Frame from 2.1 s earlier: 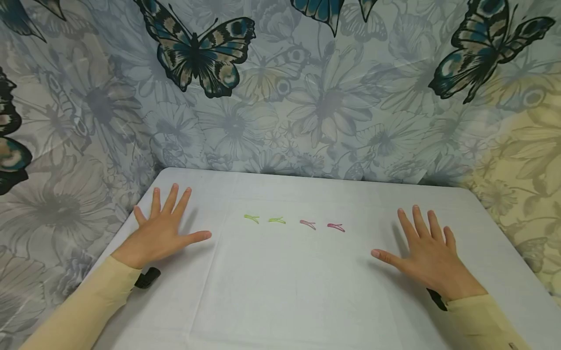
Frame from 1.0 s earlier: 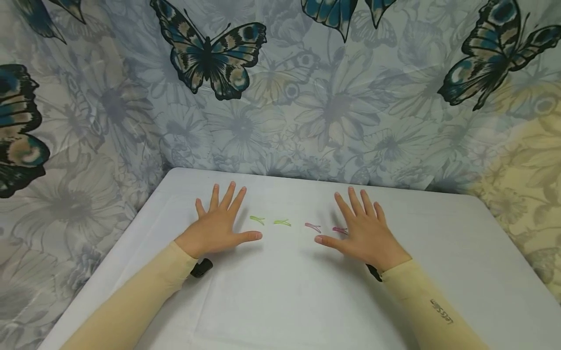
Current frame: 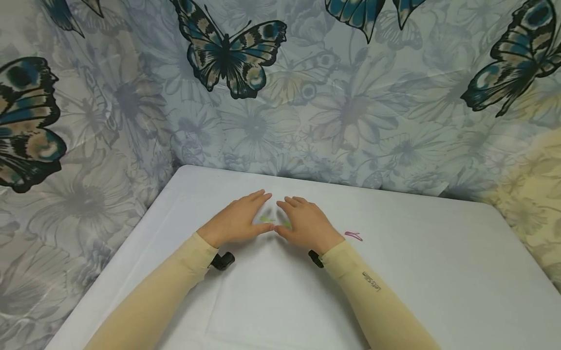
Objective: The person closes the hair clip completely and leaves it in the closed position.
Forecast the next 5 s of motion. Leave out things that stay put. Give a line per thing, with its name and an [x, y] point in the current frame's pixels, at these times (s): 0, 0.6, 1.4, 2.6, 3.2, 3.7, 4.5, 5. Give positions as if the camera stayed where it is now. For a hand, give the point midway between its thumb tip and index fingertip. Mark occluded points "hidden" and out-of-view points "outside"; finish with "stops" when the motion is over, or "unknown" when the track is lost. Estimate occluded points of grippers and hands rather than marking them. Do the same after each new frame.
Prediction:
left hand: [281, 211] [271, 214] [270, 219] stops

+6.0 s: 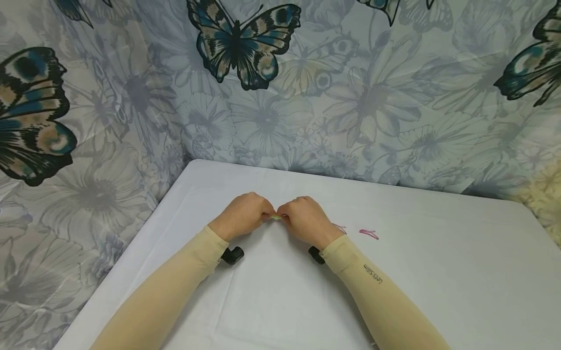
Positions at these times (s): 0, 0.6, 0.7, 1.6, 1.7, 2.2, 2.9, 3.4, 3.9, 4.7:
right hand: [288, 217] [289, 219] [289, 219] [290, 219] [290, 219] [291, 218] [291, 218] [291, 216] [292, 215] [305, 210]

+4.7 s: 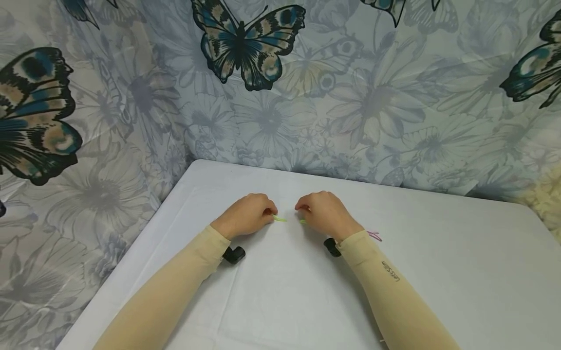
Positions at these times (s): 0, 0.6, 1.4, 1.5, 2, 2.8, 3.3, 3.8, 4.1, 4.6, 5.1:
left hand: [281, 217] [283, 217] [298, 217] [300, 217] [302, 215] [309, 216] [310, 206] [309, 211] [309, 216] [311, 223] [311, 222]
right hand: [308, 211] [330, 216] [351, 217] [355, 218] [359, 217] [336, 216] [330, 213] [325, 214] [320, 220] stops

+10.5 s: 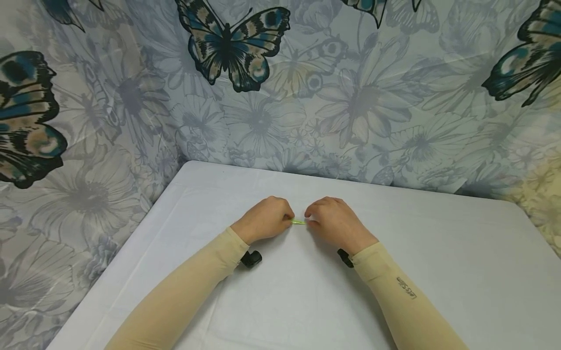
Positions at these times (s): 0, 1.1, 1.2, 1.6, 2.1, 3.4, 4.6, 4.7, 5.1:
left hand: [299, 224] [338, 224] [338, 224] [336, 224] [335, 226] [334, 226] [336, 227] [336, 227] [331, 227]
right hand: [317, 220] [352, 228] [349, 228] stops

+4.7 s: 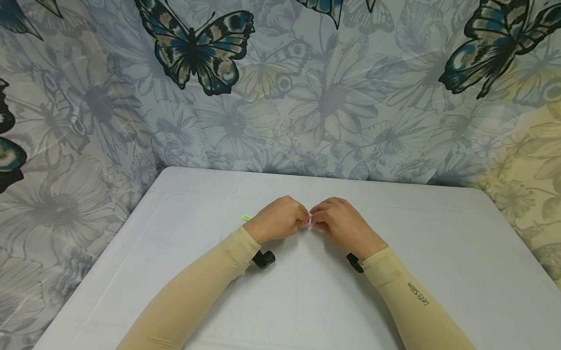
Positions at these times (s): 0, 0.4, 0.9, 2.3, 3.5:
left hand: [312, 224] [307, 225] [312, 224] [310, 224] [344, 227]
right hand: [322, 225] [323, 226] [322, 227] [331, 221] [359, 227]

